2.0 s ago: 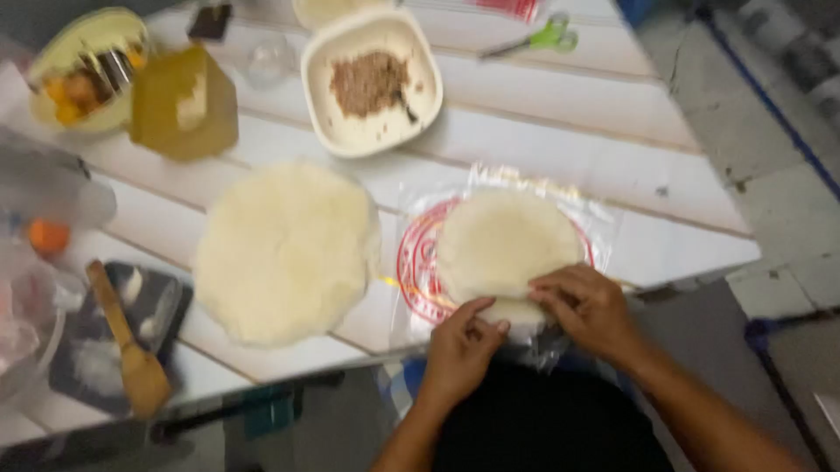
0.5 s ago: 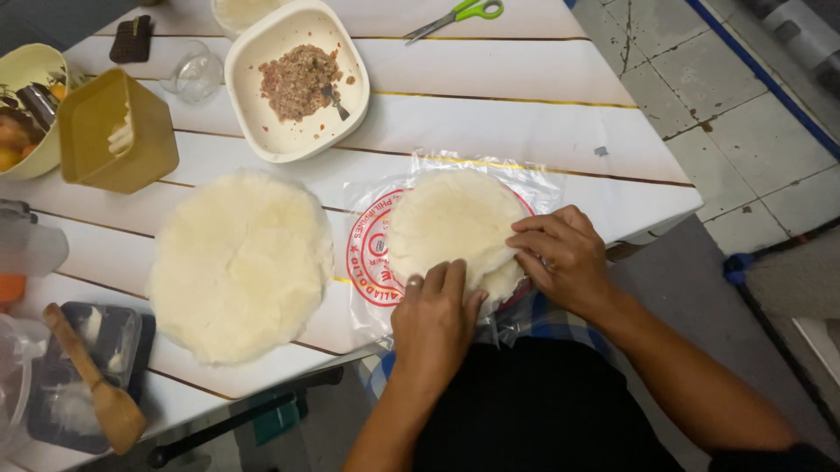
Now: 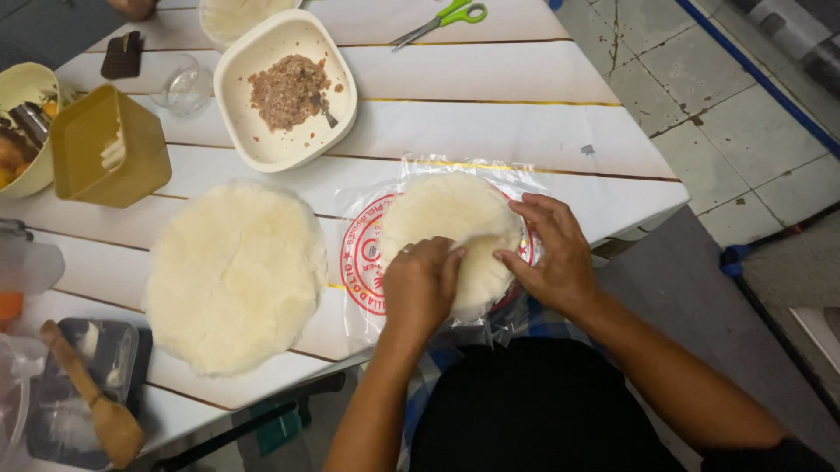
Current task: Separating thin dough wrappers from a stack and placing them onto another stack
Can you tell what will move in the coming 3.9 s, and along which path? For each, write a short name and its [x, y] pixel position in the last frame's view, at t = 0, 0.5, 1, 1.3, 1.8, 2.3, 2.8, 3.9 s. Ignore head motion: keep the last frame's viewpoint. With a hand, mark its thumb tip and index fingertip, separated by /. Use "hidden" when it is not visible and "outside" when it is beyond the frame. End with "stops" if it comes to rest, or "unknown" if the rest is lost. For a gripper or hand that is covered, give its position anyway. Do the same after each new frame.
thin round dough wrapper: [449, 220] [438, 224] [435, 210] [429, 223] [404, 227] [380, 229] [366, 237] [358, 244]
left hand: [462, 253]/[453, 252] [421, 235]/[421, 241] [455, 228]/[445, 224] [424, 214]/[416, 215] [376, 216]/[374, 224] [345, 219]/[344, 228] [330, 234]/[330, 242] [321, 246]/[316, 256]
right hand: [498, 250]/[512, 202] [496, 253]/[502, 216] [480, 251]/[473, 230] [482, 253]/[478, 234] [480, 252]/[477, 234] [481, 253]/[475, 235] [482, 253]/[476, 236] [438, 252]/[435, 234]

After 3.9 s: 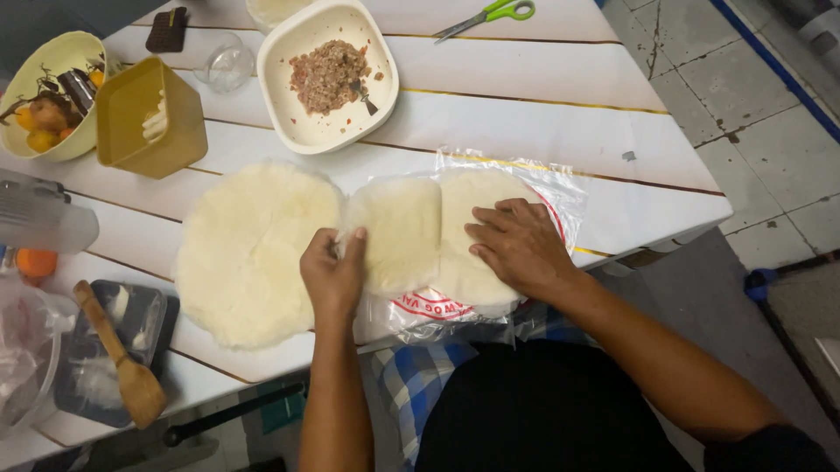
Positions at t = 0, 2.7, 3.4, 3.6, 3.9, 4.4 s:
thin round dough wrapper: [392, 233] [457, 228] [471, 237] stops
left hand: [357, 233]/[350, 242] [487, 268]/[482, 256] [501, 298]/[491, 271] [493, 293]/[487, 270] [489, 288]/[480, 263] [490, 278]/[479, 257]

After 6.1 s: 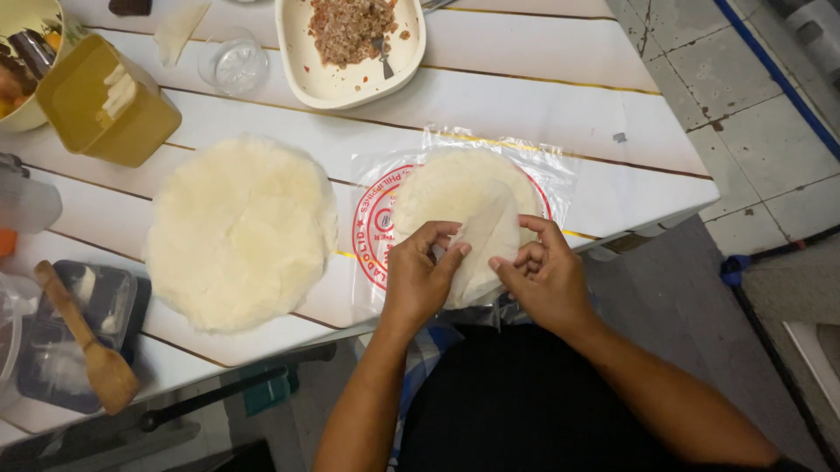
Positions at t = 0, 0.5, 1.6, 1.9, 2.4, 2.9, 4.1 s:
thin round dough wrapper: [470, 226] [457, 214] stops
left hand: [465, 247]/[460, 233] [473, 247]/[476, 236] [424, 293]/[405, 276] [420, 289]/[399, 272] [420, 291]/[401, 273] [419, 284]/[403, 267] [421, 283]/[407, 268]
right hand: [498, 263]/[519, 220] [482, 250]/[481, 204] [452, 279]/[450, 271] [435, 280]/[433, 274] [432, 271]/[431, 267] [438, 267]/[440, 266] [434, 262]/[435, 263]

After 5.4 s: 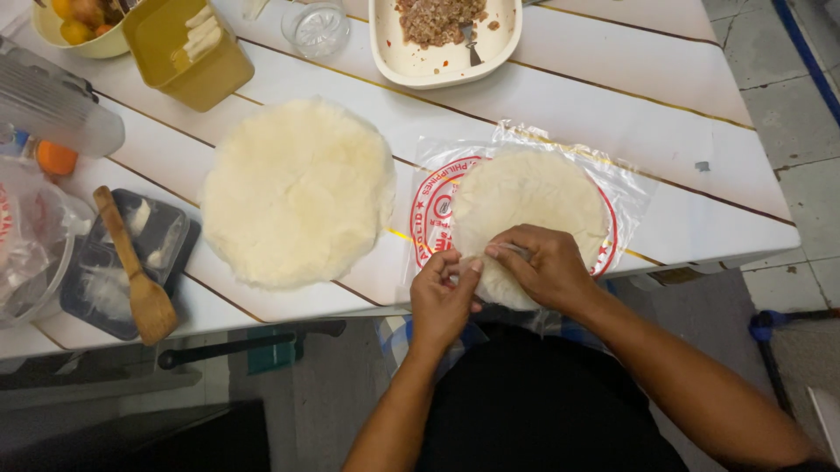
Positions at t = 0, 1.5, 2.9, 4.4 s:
thin round dough wrapper: [528, 212] [526, 218] [540, 224] [543, 221]
left hand: [477, 264]/[468, 257] [468, 259]/[465, 260] [518, 261]/[513, 254] [554, 249]/[542, 237]
right hand: [491, 246]/[489, 247] [501, 259]/[499, 244] [571, 276]/[619, 233] [556, 278]/[595, 220]

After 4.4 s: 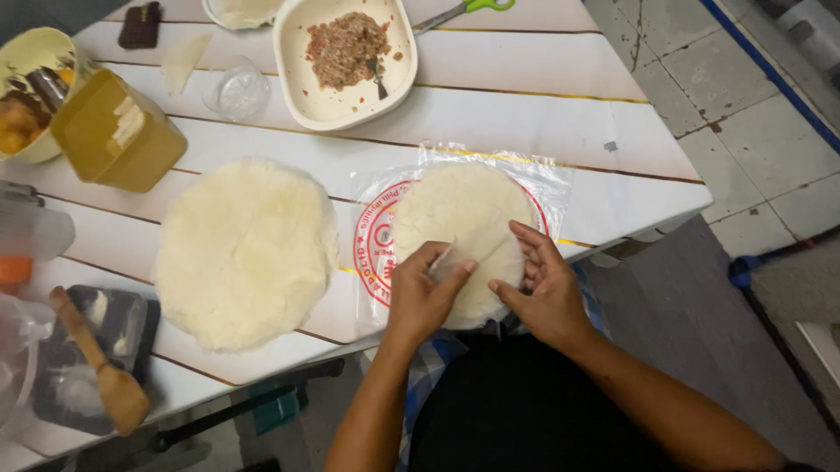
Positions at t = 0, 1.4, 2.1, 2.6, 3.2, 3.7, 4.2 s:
left hand: [474, 262]/[462, 253] [435, 242]/[429, 259] [443, 232]/[435, 244] [416, 235]/[414, 250] [447, 239]/[433, 233] [446, 234]/[438, 240] [419, 234]/[416, 245]
right hand: [490, 286]/[514, 224] [503, 260]/[517, 212] [501, 243]/[509, 204] [500, 246]/[506, 211] [490, 249]/[484, 229] [483, 238]/[483, 234] [485, 229]/[487, 234]

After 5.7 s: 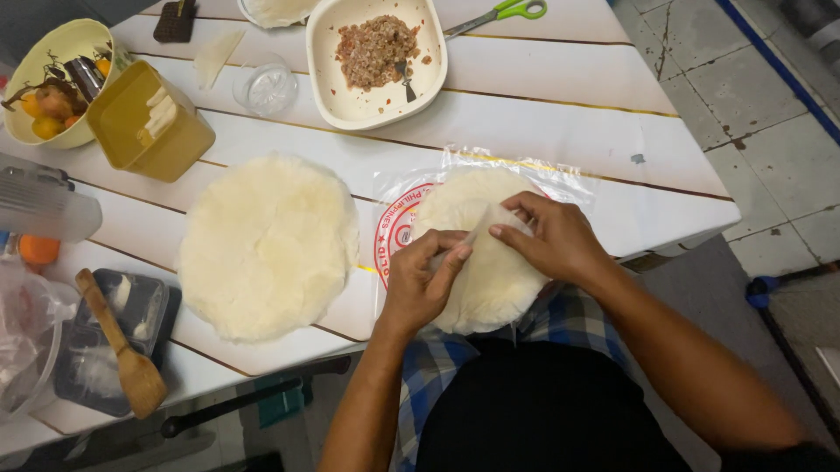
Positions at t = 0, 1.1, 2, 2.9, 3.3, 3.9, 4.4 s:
thin round dough wrapper: [478, 249] [470, 254] [467, 251] [451, 251] [445, 247] [440, 242] [460, 238]
left hand: [468, 247]/[464, 250] [442, 229]/[438, 235] [445, 240]/[442, 244] [404, 228]/[405, 236] [392, 228]/[393, 236] [383, 229]/[384, 236] [461, 256]/[453, 254]
right hand: [501, 231]/[505, 211] [498, 219]/[495, 219] [489, 220]/[493, 219] [513, 208]/[512, 217] [518, 209]/[517, 217] [525, 212]/[526, 223] [501, 246]/[510, 214]

